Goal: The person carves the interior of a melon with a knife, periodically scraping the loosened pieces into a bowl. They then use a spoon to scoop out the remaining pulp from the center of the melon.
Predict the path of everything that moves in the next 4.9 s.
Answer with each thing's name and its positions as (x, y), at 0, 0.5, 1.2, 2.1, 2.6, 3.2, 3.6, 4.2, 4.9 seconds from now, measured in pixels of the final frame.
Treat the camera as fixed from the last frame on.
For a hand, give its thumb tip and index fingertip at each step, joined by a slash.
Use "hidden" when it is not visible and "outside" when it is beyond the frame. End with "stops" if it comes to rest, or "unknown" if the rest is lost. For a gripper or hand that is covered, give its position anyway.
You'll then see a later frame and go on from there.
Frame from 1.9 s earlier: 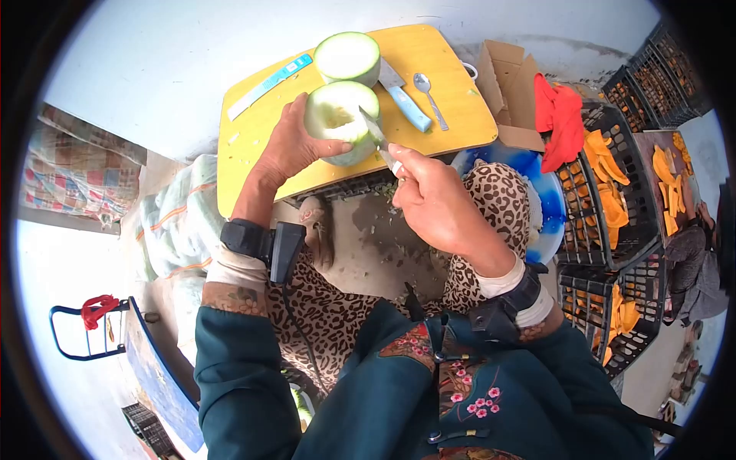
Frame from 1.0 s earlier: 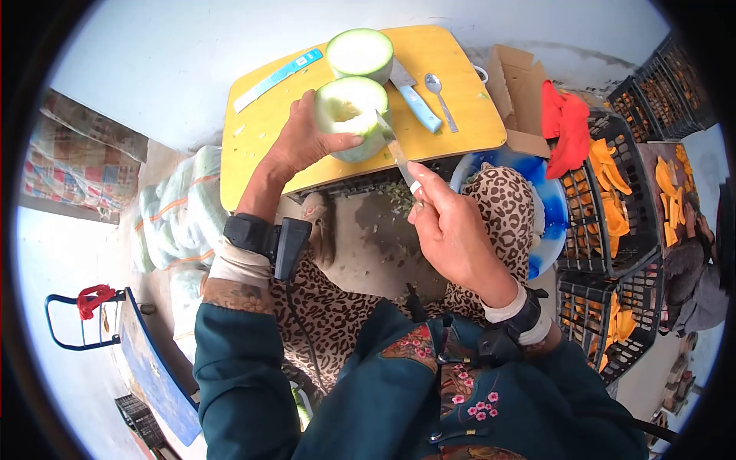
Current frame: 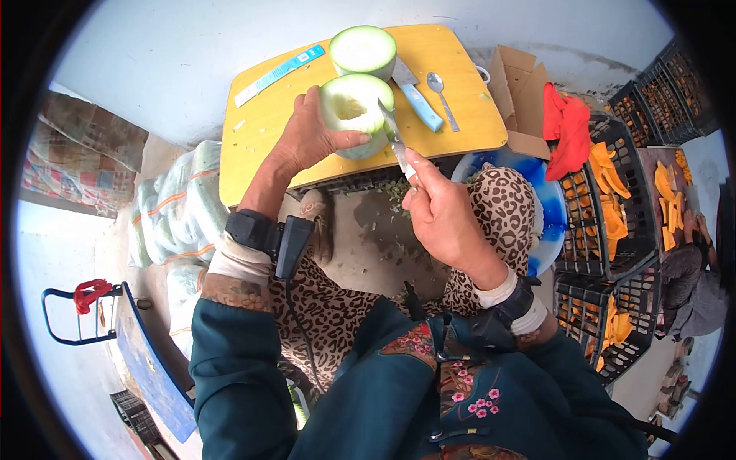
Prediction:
white-handled paring knife: (397, 144) (402, 173) (431, 157) (412, 149) (405, 147) (432, 127) (451, 130) (409, 135) (393, 147)
left hand: (368, 141)/(328, 98) (360, 138)/(329, 97) (360, 128)/(353, 111) (353, 143)/(293, 93) (347, 152)/(310, 95) (299, 119)/(302, 108) (330, 135)/(310, 93) (368, 141)/(315, 92) (370, 144)/(311, 88)
right hand: (413, 192)/(408, 154) (436, 222)/(418, 185) (451, 200)/(442, 168) (438, 192)/(428, 157) (437, 183)/(424, 159) (451, 172)/(446, 142) (469, 163)/(463, 142) (431, 183)/(426, 149) (415, 199)/(407, 164)

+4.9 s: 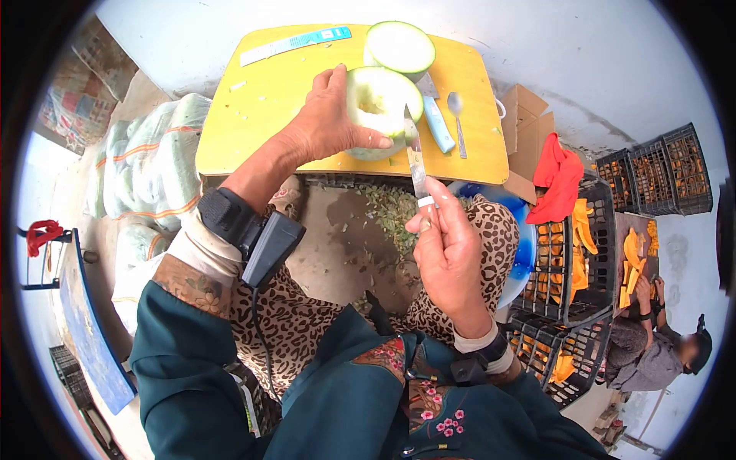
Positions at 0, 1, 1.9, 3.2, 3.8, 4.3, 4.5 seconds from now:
white-handled paring knife: (416, 163) (415, 144) (415, 149) (415, 158) (411, 154) stops
left hand: (388, 150)/(338, 69) (389, 150)/(350, 84) (391, 152)/(350, 73) stops
right hand: (424, 223)/(426, 185) (417, 196)/(424, 148) (403, 222)/(423, 168) (417, 217)/(422, 175) (410, 214)/(420, 170) (402, 212)/(418, 161) (402, 219)/(417, 171)

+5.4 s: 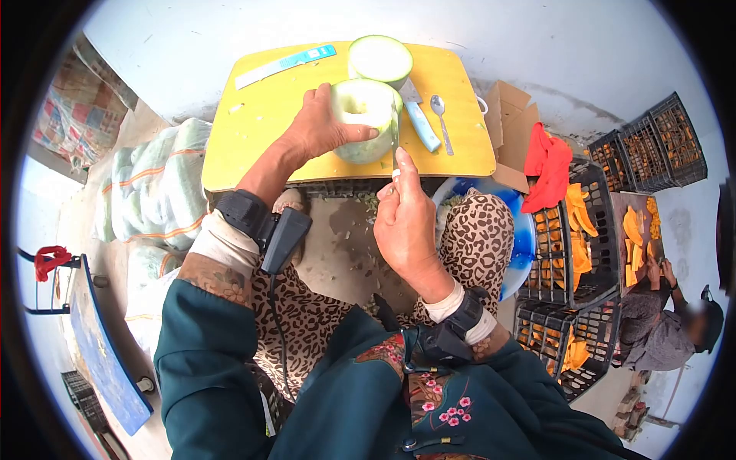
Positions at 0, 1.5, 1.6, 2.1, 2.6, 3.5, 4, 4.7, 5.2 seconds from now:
white-handled paring knife: (396, 143) (408, 161) (401, 168) (421, 167) (425, 167) (431, 170) (432, 171) (429, 175) (415, 173)
left hand: (376, 136)/(336, 95) (376, 157)/(338, 87) (369, 156)/(336, 85) (360, 125)/(357, 87) (378, 134)/(373, 121) (377, 133)/(375, 120) (377, 127)/(376, 121) (370, 120)/(365, 112) (337, 104)/(323, 74)
right hand: (391, 199)/(405, 150) (416, 217)/(415, 178) (414, 224)/(408, 185) (436, 224)/(434, 186) (438, 224)/(438, 186) (441, 225)/(441, 188) (444, 223)/(441, 189) (438, 232)/(438, 194) (426, 231)/(424, 192)

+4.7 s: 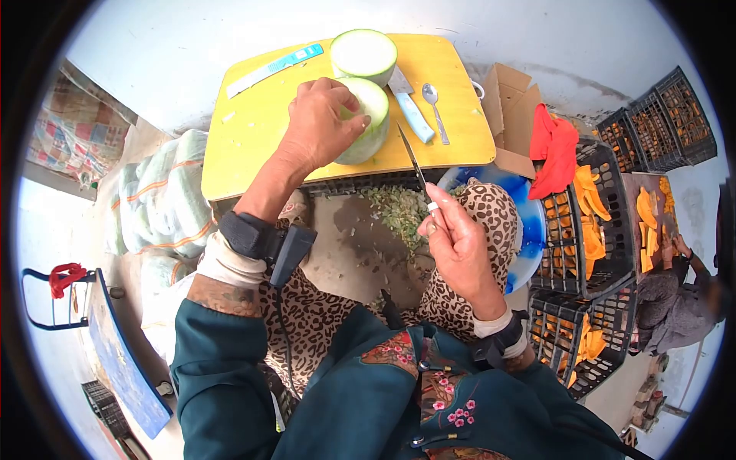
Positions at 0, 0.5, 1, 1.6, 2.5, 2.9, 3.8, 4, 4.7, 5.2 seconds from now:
white-handled paring knife: (417, 169) (402, 168) (397, 159) (390, 155) (386, 150) (382, 137) (405, 211) (397, 168) (388, 153) (381, 134)
left hand: (354, 118)/(349, 110) (320, 105)/(304, 76) (369, 152)/(322, 79) (371, 151)/(324, 79) (367, 149)/(324, 81) (364, 148)/(326, 83) (354, 135)/(322, 92) (356, 141)/(326, 86) (361, 149)/(330, 84) (361, 148)/(331, 82)
right hand: (432, 228)/(429, 188) (418, 227)/(413, 187) (412, 204)/(406, 171) (401, 212)/(400, 171) (394, 204)/(396, 165) (389, 184)/(390, 145) (416, 262)/(415, 226) (411, 220)/(408, 183) (400, 204)/(396, 169) (388, 185)/(392, 146)

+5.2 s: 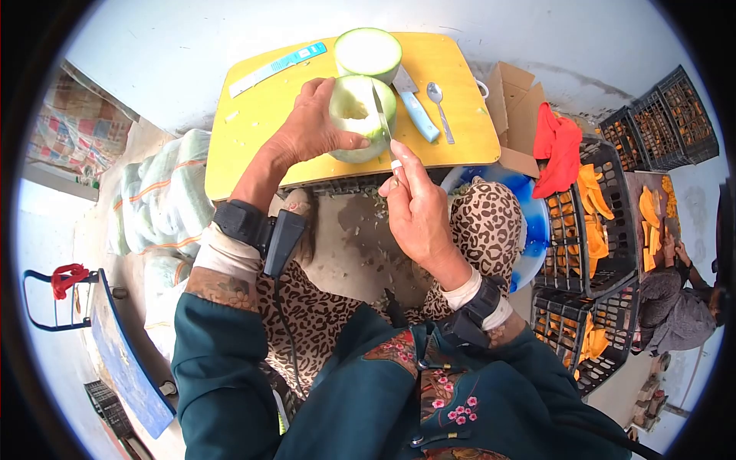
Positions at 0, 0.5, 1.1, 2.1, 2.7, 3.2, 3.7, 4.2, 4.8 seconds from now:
white-handled paring knife: (386, 132) (385, 140) (392, 166) (426, 180) (401, 158) (399, 166) (399, 169) (395, 163) (392, 144)
right hand: (393, 184)/(397, 145) (392, 201)/(397, 159) (406, 215)/(402, 179) (424, 210)/(429, 175) (412, 219)/(412, 178) (413, 228)/(411, 186) (413, 223)/(410, 184) (407, 226)/(406, 180) (398, 202)/(401, 155)

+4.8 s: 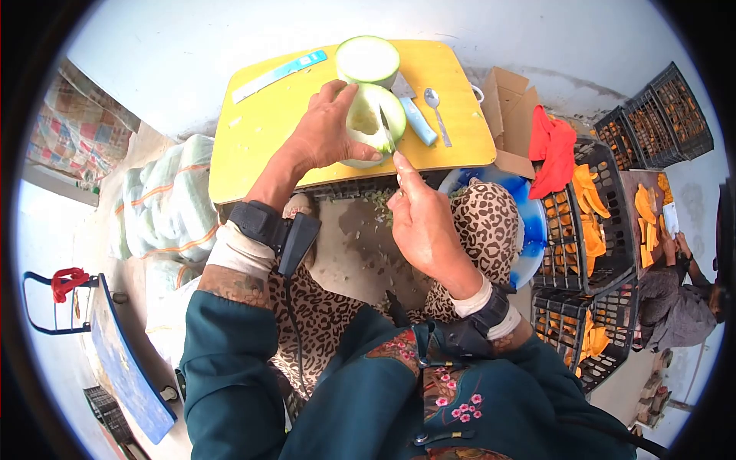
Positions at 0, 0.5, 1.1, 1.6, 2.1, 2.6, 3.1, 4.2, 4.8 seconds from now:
white-handled paring knife: (392, 147) (388, 237) (398, 151) (396, 150) (394, 151) (385, 128) (388, 152) (427, 166) (429, 156)
right hand: (399, 201)/(401, 157) (413, 270)/(397, 235) (411, 197)/(410, 165) (408, 199)/(406, 166) (407, 201)/(405, 166) (402, 180)/(399, 144) (399, 203)/(401, 164) (436, 217)/(440, 177) (426, 209)/(428, 176)

